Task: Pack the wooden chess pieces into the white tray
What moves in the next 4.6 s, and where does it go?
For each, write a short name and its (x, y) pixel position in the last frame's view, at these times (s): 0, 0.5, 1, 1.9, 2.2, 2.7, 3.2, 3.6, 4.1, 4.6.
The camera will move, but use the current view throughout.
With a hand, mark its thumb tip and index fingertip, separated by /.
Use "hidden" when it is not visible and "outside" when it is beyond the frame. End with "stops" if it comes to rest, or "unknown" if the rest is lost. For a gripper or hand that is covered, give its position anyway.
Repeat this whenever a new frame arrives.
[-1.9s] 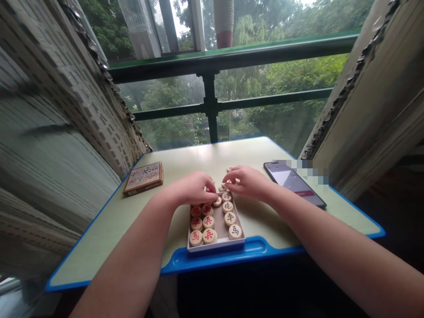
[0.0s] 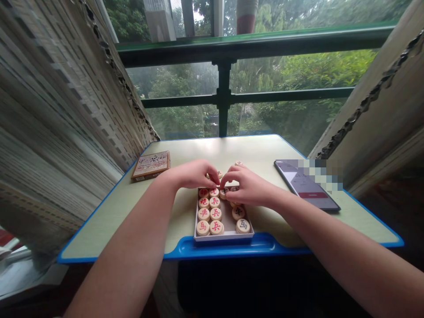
round wooden piece with black character: (219, 175) (219, 175) (222, 176) (223, 170) (221, 166) (220, 163) (231, 168) (226, 196) (224, 200) (224, 205)
left hand: (214, 187)/(218, 187) (216, 170)/(219, 169) (225, 176)/(222, 171) (226, 175)/(227, 168) (225, 169)/(223, 163) (224, 164)/(223, 160) (235, 173)/(234, 166) (222, 160)/(215, 163) stops
right hand: (225, 194)/(220, 189) (240, 167)/(236, 165) (241, 178)/(233, 174) (240, 179)/(233, 172) (255, 162)/(251, 147) (256, 163)/(252, 159) (232, 174)/(228, 167) (227, 199)/(228, 190) (225, 205)/(226, 196) (225, 209)/(225, 200)

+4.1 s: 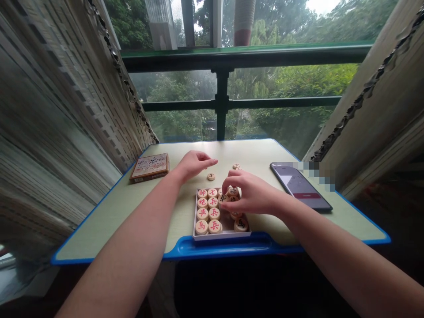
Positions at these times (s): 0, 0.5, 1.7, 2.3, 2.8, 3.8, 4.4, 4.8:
left hand: (221, 161)/(213, 165) (221, 164)/(214, 166) (220, 165)/(213, 168) (220, 167)/(211, 171) (219, 168)/(211, 171) (211, 182)/(212, 173) (213, 184)/(214, 177) (213, 183)/(214, 177)
right hand: (224, 205)/(224, 196) (224, 209)/(224, 200) (227, 205)/(222, 209) (222, 204)/(219, 205) (225, 208)/(221, 208) (240, 180)/(241, 177) (237, 177)/(238, 173) (221, 205)/(220, 198)

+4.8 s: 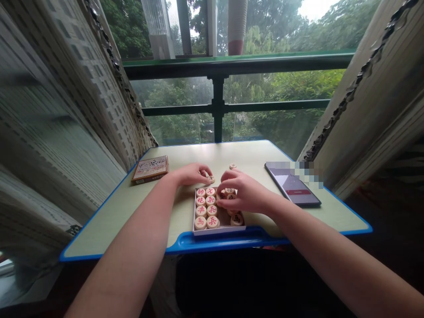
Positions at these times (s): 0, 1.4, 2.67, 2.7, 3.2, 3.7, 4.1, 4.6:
round wooden piece with black character: (211, 178) (210, 180) (212, 175) (213, 174) (224, 164) (226, 162) (230, 164) (234, 197)
left hand: (211, 183)/(212, 178) (210, 183)/(211, 178) (214, 179)/(211, 175) (215, 178)/(212, 174) (229, 173)/(222, 164) (233, 169)/(225, 160) (233, 173)/(230, 157) (227, 170)/(225, 169)
right hand: (218, 202)/(218, 197) (220, 203)/(218, 199) (221, 203)/(222, 207) (220, 200)/(222, 204) (226, 165)/(226, 173) (229, 164)/(228, 163) (232, 164)/(233, 164) (230, 169)/(231, 166)

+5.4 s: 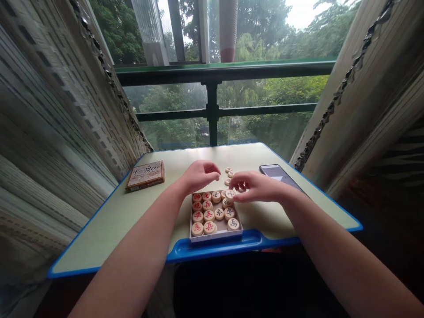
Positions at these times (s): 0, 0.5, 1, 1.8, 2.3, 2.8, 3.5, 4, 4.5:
round wooden piece with black character: (230, 194) (227, 180) (223, 190) (225, 181) (224, 178) (222, 196) (217, 203) stops
left hand: (220, 175)/(220, 177) (226, 181)/(226, 178) (222, 188)/(221, 188) (222, 181)/(222, 181) (223, 177)/(221, 181) (215, 161)/(209, 172) (193, 154)/(191, 161) stops
right hand: (233, 198)/(231, 192) (228, 187)/(229, 178) (225, 195)/(224, 189) (224, 186)/(225, 181) (224, 185)/(224, 177) (225, 201)/(221, 195) (222, 202)/(215, 202) (218, 203)/(223, 208) (220, 206)/(218, 210)

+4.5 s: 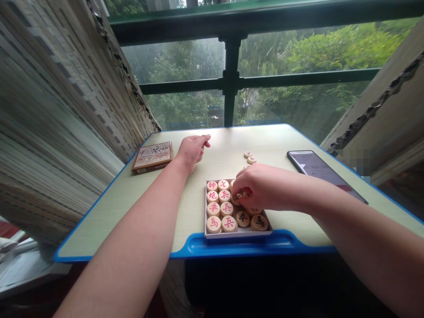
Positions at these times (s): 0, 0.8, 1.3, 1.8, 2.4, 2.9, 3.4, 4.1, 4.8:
round wooden piece with black character: (243, 218) (243, 218) (241, 216) (243, 206) (240, 209) stops
round wooden piece with black character: hidden hidden hidden hidden (265, 176) (251, 160) (246, 153) (240, 193) (238, 195)
left hand: (211, 135)/(207, 144) (210, 135)/(207, 144) (209, 134)/(207, 144) (211, 135)/(207, 145) (224, 141)/(219, 151) (249, 154)/(243, 157) (246, 153)/(242, 157) (234, 152)/(233, 154) (236, 153)/(233, 154)
right hand: (242, 198)/(238, 202) (240, 185)/(235, 179) (245, 219)/(250, 217) (244, 211)/(241, 213) (268, 181)/(262, 168) (252, 166)/(250, 162) (244, 161)/(245, 152) (249, 197)/(236, 191) (245, 189)/(233, 185)

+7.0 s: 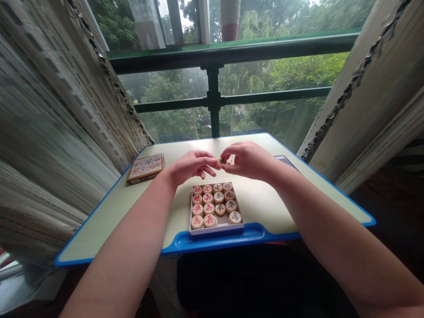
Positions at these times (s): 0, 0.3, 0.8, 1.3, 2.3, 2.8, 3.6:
white tray of chess pieces: (215, 208) (215, 208) (215, 208) (215, 208) (211, 182) stops
round wooden piece with black character: (217, 187) (217, 187) (217, 187) (217, 187) (215, 170) stops
round wooden piece with black character: (219, 197) (219, 197) (219, 197) (219, 197) (216, 175) (215, 175) hidden
round wooden piece with black character: (223, 162) (219, 194) (220, 203) (219, 207) (216, 182) (216, 181) hidden
round wooden piece with black character: hidden hidden (233, 166) hidden hidden (234, 167) (217, 185)
left hand: (218, 162)/(215, 163) (210, 158)/(205, 164) (209, 157)/(203, 164) (207, 162)/(203, 166) (199, 153)/(195, 161) (203, 151)/(198, 160) (208, 152)/(201, 161)
right hand: (221, 165)/(221, 161) (222, 201)/(216, 197) (226, 209)/(218, 202) (227, 228)/(205, 182) (222, 200)/(210, 163) (235, 170)/(231, 167) (220, 192)/(217, 187)

